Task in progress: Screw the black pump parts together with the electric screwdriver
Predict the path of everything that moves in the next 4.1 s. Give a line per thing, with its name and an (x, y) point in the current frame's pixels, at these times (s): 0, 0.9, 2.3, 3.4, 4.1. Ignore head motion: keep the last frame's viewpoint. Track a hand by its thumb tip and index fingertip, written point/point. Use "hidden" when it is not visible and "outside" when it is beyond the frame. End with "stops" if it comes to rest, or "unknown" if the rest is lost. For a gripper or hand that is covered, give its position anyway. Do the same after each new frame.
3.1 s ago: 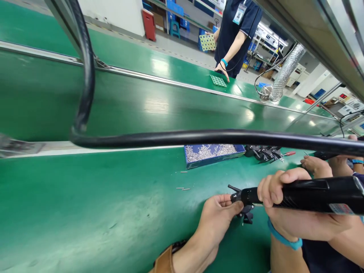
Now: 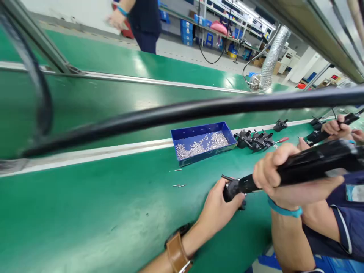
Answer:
black electric screwdriver: (301, 167) (320, 173) (295, 170) (283, 153) (308, 164)
right hand: (355, 175)/(278, 164) (336, 174)/(279, 178) (328, 170)/(285, 154) (315, 152)/(264, 164) (354, 150)/(301, 163)

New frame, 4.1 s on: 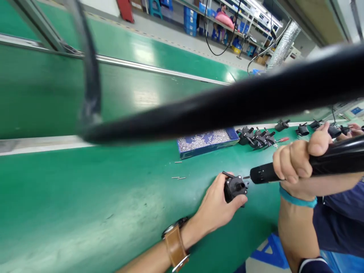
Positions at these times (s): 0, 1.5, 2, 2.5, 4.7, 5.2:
black electric screwdriver: (318, 162) (293, 187) (288, 129) (241, 136) (241, 145) (241, 145)
black pump assembly: (235, 189) (236, 189) (236, 189) (229, 211) (266, 182) hidden
left hand: (242, 195)/(236, 183) (242, 200)/(233, 193) (247, 196)/(237, 185) (220, 184)/(246, 200) (266, 207)/(262, 187) unknown
right hand: outside/(312, 161) (279, 165)/(264, 170) (336, 112)/(280, 119) (253, 124)/(237, 134) (266, 192)/(256, 185) unknown

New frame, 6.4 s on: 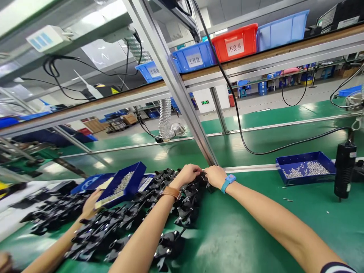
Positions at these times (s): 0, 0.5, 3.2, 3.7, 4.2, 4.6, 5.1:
bunch of black pump parts: (204, 180) (237, 193) (290, 174) stops
left hand: (204, 172)/(203, 170) (239, 179)/(237, 176) unknown

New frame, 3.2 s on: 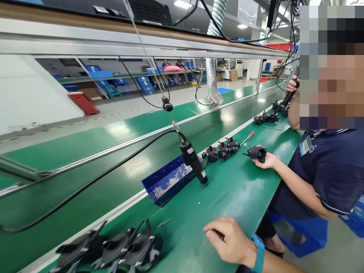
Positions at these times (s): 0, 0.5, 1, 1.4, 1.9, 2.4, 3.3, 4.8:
black electric screwdriver: (193, 161) (193, 161) (193, 161) (193, 161) (193, 161) (193, 161) (193, 161) (251, 143)
black pump assembly: (257, 154) (255, 153) (258, 155) (262, 163) (256, 164) (248, 165) (240, 180) (228, 190)
right hand: (210, 233)/(203, 234) (256, 155)/(258, 150) (263, 160)/(262, 163) (271, 168)/(268, 175) (258, 176)/(256, 180) (247, 188)/(241, 185) (249, 162)/(247, 165) (263, 120)/(235, 136)

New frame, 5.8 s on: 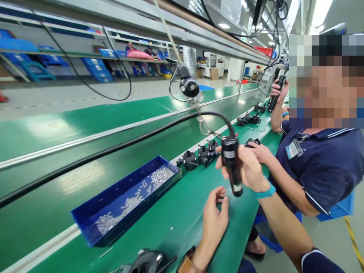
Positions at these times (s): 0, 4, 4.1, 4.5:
black electric screwdriver: (232, 163) (202, 175) (202, 175) (199, 177)
left hand: (226, 196)/(225, 189) (199, 176)/(187, 171) (198, 177)/(187, 171) (208, 161)/(197, 167)
right hand: (239, 144)/(218, 150) (246, 136)/(235, 150) (246, 136)/(235, 150) (241, 139)/(236, 146)

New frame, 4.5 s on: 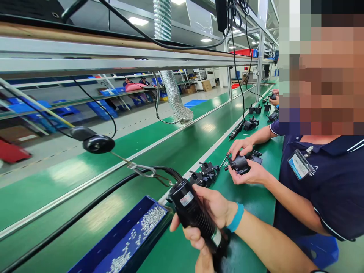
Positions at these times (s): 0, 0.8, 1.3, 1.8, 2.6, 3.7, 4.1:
black electric screwdriver: (196, 215) (191, 213) (191, 215) (191, 216) (186, 216) (191, 213) (190, 213)
left hand: (203, 193)/(195, 199) (214, 242)/(221, 236) (212, 242)/(222, 241) (211, 242)/(221, 239) (210, 241)/(218, 234) (210, 239)/(217, 228) (210, 240)/(218, 229)
right hand: (238, 155)/(233, 167) (191, 193)/(191, 191) (195, 194)/(198, 189) (193, 189)/(197, 187) (189, 196)/(188, 202) (242, 173)/(249, 168) (240, 172)/(247, 170)

